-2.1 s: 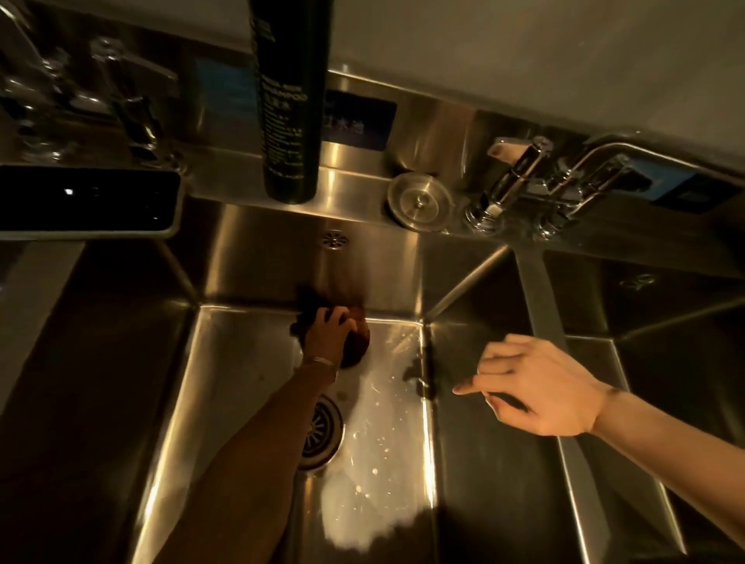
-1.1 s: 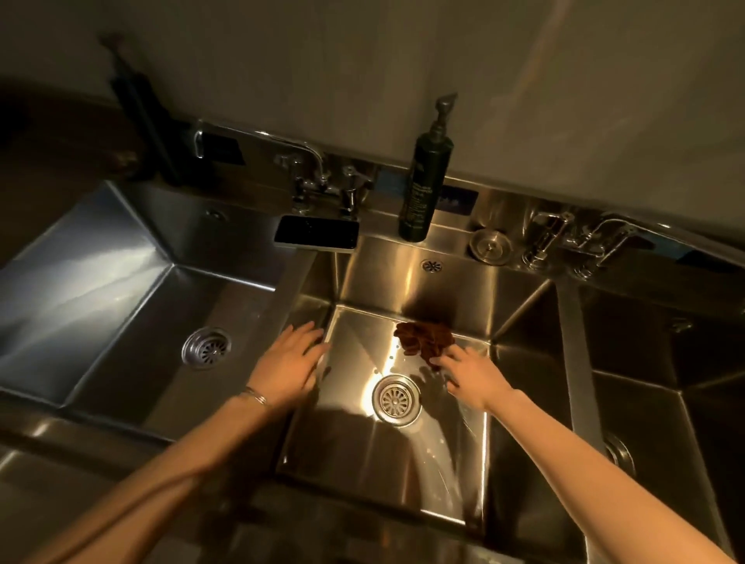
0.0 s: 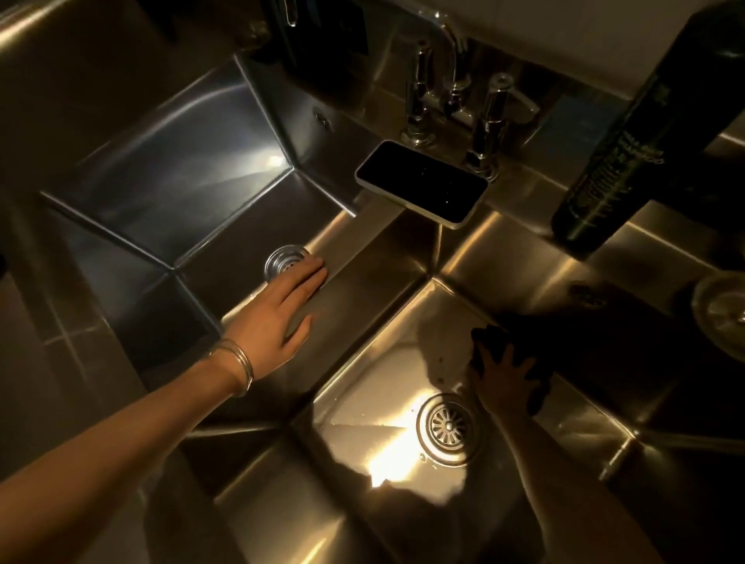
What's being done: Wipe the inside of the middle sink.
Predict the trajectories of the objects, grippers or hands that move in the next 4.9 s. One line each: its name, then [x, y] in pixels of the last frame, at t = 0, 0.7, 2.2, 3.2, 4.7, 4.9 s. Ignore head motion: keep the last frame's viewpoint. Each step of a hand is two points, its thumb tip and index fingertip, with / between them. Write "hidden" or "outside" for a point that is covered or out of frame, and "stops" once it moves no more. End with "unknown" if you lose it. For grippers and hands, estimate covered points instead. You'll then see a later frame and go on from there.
reddish-brown cleaning cloth: [509, 367] [442, 310] [431, 327] [456, 344] [343, 408] [348, 424]
left hand: [314, 315]/[322, 266] [312, 314]/[321, 265] [314, 331]/[320, 267] [310, 327]/[319, 260] [240, 507]/[230, 424] [253, 524]/[255, 447]
right hand: [473, 363]/[482, 336] [414, 312]/[420, 290] [408, 347]/[409, 320] [439, 370]/[430, 343] [338, 446]/[320, 424] [338, 464]/[326, 447]

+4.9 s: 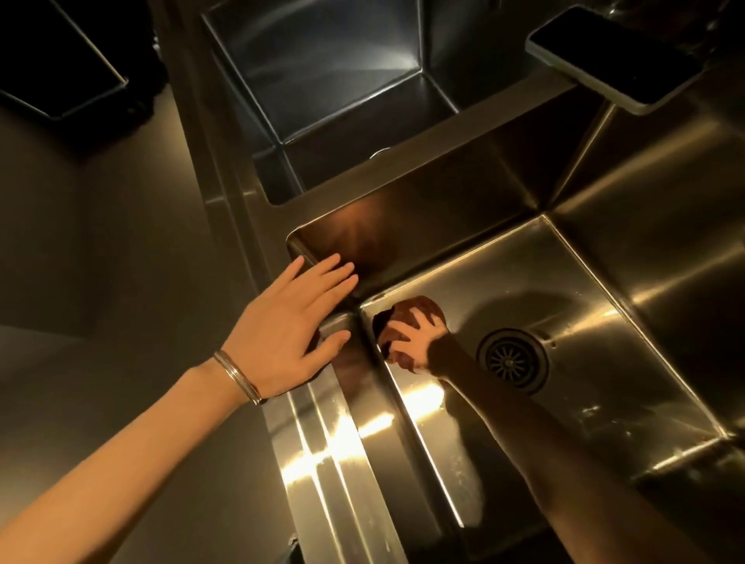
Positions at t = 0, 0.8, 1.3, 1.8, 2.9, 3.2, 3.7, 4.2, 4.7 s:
reddish-brown cleaning cloth: [411, 327] [415, 356] [447, 385] [477, 446] [466, 442] [466, 442] [518, 451] [574, 458] [554, 472]
left hand: [349, 330]/[357, 278] [342, 335]/[367, 306] [344, 342]/[348, 346] [348, 342]/[353, 343] [415, 391]/[459, 414] [413, 400]/[443, 436] [478, 438]/[500, 484] [545, 469]/[589, 494] [522, 474]/[557, 503]
right hand: [393, 355]/[385, 339] [394, 369]/[384, 356] [447, 419]/[428, 391] [469, 485]/[448, 446] [385, 513]/[408, 498] [400, 471]/[416, 451] [407, 474]/[393, 500] [406, 474]/[393, 483] [405, 475]/[393, 481]

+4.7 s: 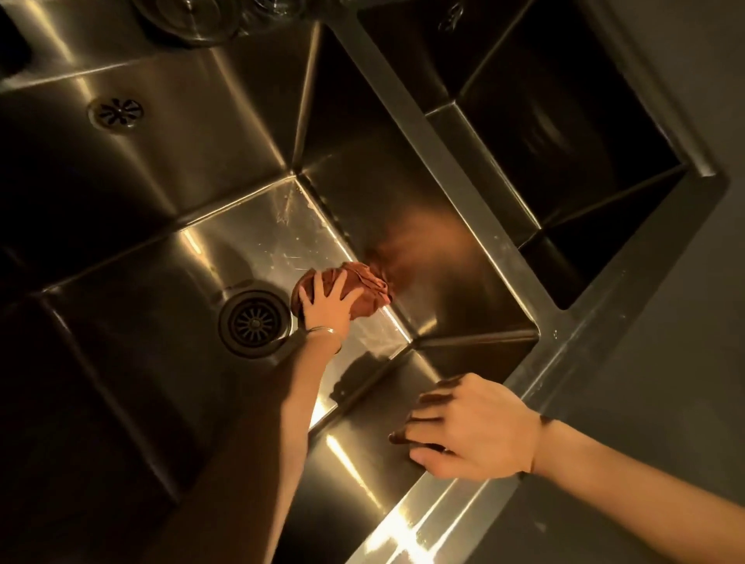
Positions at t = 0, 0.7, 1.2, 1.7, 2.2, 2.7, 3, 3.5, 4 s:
reddish-brown cleaning cloth: [343, 291] [338, 291] [307, 240] [292, 206] [304, 228] [305, 222] [296, 206] [297, 211] [335, 288]
left hand: [349, 312]/[362, 288] [346, 310]/[363, 292] [322, 262]/[338, 236] [312, 226]/[310, 196] [310, 222]/[302, 220] [320, 249]/[321, 210] [302, 230]/[300, 199] [298, 233]/[305, 210] [332, 309]/[339, 289]
right hand: [405, 444]/[403, 443] [455, 275]/[449, 276] [434, 260]/[438, 264] [440, 260]/[439, 266] [440, 258]/[446, 266] [439, 256]/[446, 265] [440, 259]/[447, 268] [441, 259]/[450, 265] [439, 257]/[451, 261]

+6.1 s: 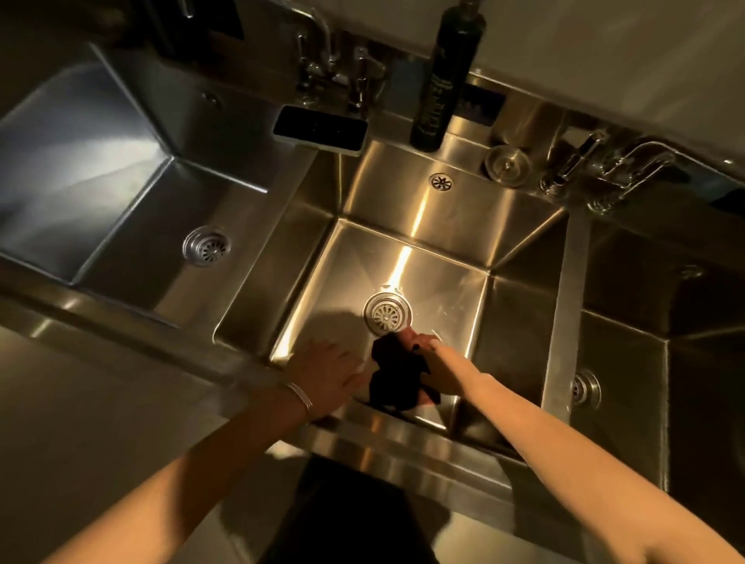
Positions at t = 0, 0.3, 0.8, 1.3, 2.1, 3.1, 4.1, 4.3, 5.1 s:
reddish-brown cleaning cloth: [404, 369] [404, 369] [411, 316] [416, 276] [430, 354] [414, 385] [388, 370] [431, 367] [483, 443]
left hand: [363, 372]/[360, 362] [341, 360]/[336, 354] [320, 334]/[311, 334] [320, 333]/[308, 343] [317, 339]/[309, 349] [317, 340]/[308, 353] [321, 335]/[311, 352] [318, 341]/[311, 359] [314, 371]/[319, 348]
right hand: [419, 375]/[410, 341] [407, 371]/[416, 355] unknown

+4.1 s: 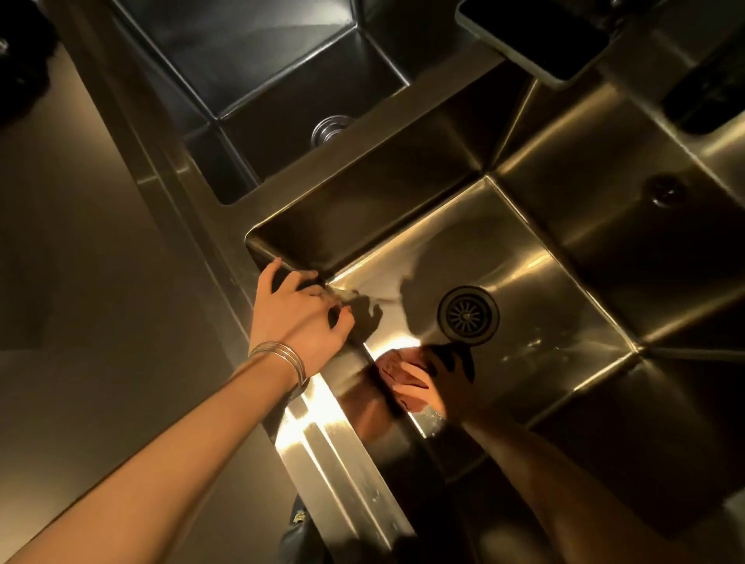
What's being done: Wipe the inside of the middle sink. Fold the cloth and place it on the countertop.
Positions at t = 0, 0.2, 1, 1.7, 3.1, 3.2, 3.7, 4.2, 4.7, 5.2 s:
reddish-brown cleaning cloth: [421, 376] [472, 404] [456, 556] [367, 492] [290, 330] [266, 287] [357, 480] [228, 224] [196, 154] [102, 22]
left hand: [350, 302]/[339, 309] [347, 305]/[336, 317] [315, 338]/[338, 315] [202, 318]/[231, 287] [180, 238]/[196, 188] [166, 219]/[183, 166] [165, 207]/[191, 161] [133, 160]/[151, 110] [75, 101]/[86, 53] outside
right hand: [418, 374]/[410, 357] [460, 425]/[447, 390] outside [287, 508]/[332, 460] [219, 332]/[250, 299] [196, 283]/[226, 254] [309, 446]/[351, 439] [153, 225]/[186, 188] [128, 151]/[152, 110] outside

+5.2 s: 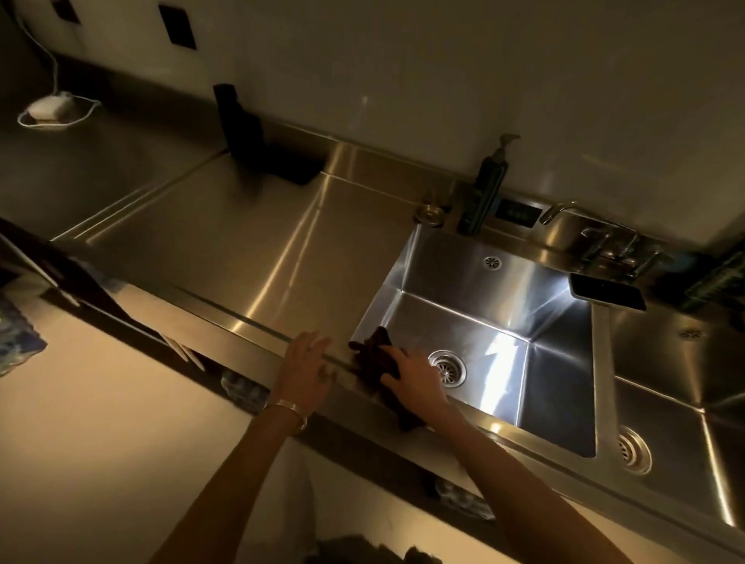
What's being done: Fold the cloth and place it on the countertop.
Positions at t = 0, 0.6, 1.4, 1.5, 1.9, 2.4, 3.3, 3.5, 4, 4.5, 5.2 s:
reddish-brown cleaning cloth: [385, 372] [345, 290] [312, 251] [312, 251] [315, 251] [306, 248] [305, 245] [308, 245] [307, 245] [317, 253] [316, 254]
left hand: [327, 366]/[328, 333] [324, 288]/[319, 267] [277, 219]/[286, 203] [273, 224]/[286, 215] [281, 292]/[293, 270] [270, 273]/[273, 271] [278, 216]/[288, 214] [271, 265]/[284, 259] [275, 264]/[268, 266] [287, 272]/[279, 261] [268, 260]/[261, 266]
right hand: [381, 374]/[380, 343] [347, 281]/[344, 266] [353, 214]/[349, 184] [353, 226]/[354, 207] [323, 298]/[332, 282] [320, 284]/[324, 281] [346, 242]/[350, 235] [316, 292]/[318, 289] [328, 220]/[323, 220] [333, 221]/[326, 219] [317, 211]/[315, 211]

